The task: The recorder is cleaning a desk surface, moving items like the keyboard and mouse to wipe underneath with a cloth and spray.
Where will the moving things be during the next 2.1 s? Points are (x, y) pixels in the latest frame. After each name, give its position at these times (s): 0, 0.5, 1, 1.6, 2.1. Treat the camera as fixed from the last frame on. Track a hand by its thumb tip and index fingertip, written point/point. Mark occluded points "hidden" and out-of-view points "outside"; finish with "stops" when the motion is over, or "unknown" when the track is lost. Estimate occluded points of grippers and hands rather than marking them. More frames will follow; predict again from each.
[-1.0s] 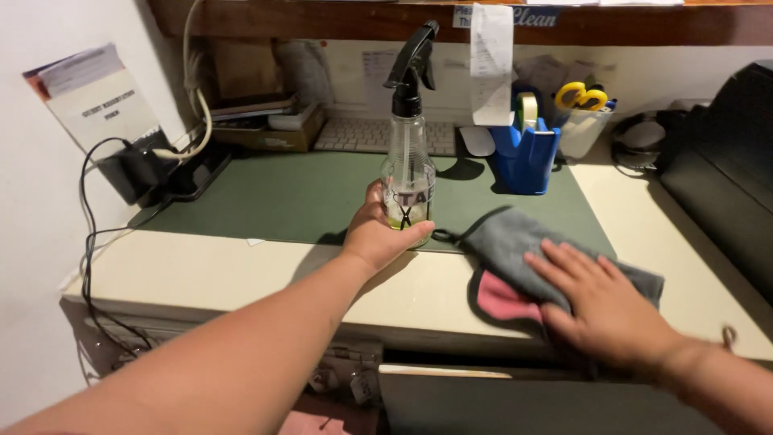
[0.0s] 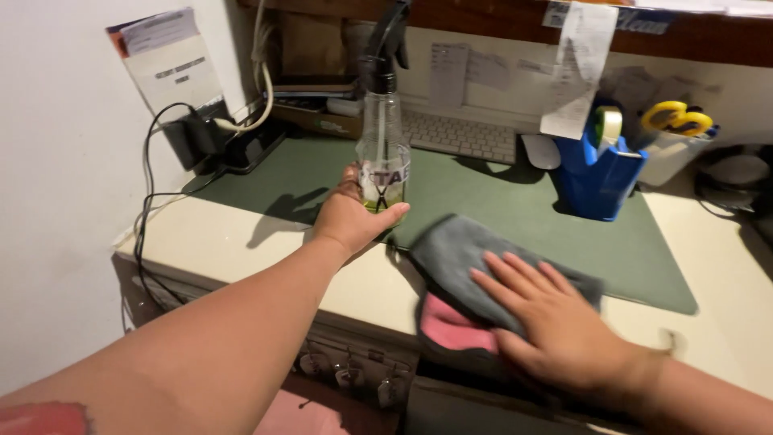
clear spray bottle with black nozzle: (383, 138) (377, 137) (370, 127) (303, 127) (294, 118)
gray and pink cleaning cloth: (489, 285) (473, 248) (453, 219) (400, 218) (388, 189)
left hand: (406, 207)/(364, 164) (401, 206)/(344, 154) (398, 201)/(365, 174) (343, 188)/(305, 170) (333, 179)/(293, 160)
right hand: (494, 328)/(478, 264) (478, 288)/(466, 233) (448, 257)/(441, 213) (397, 256)/(390, 209) (376, 215)/(378, 178)

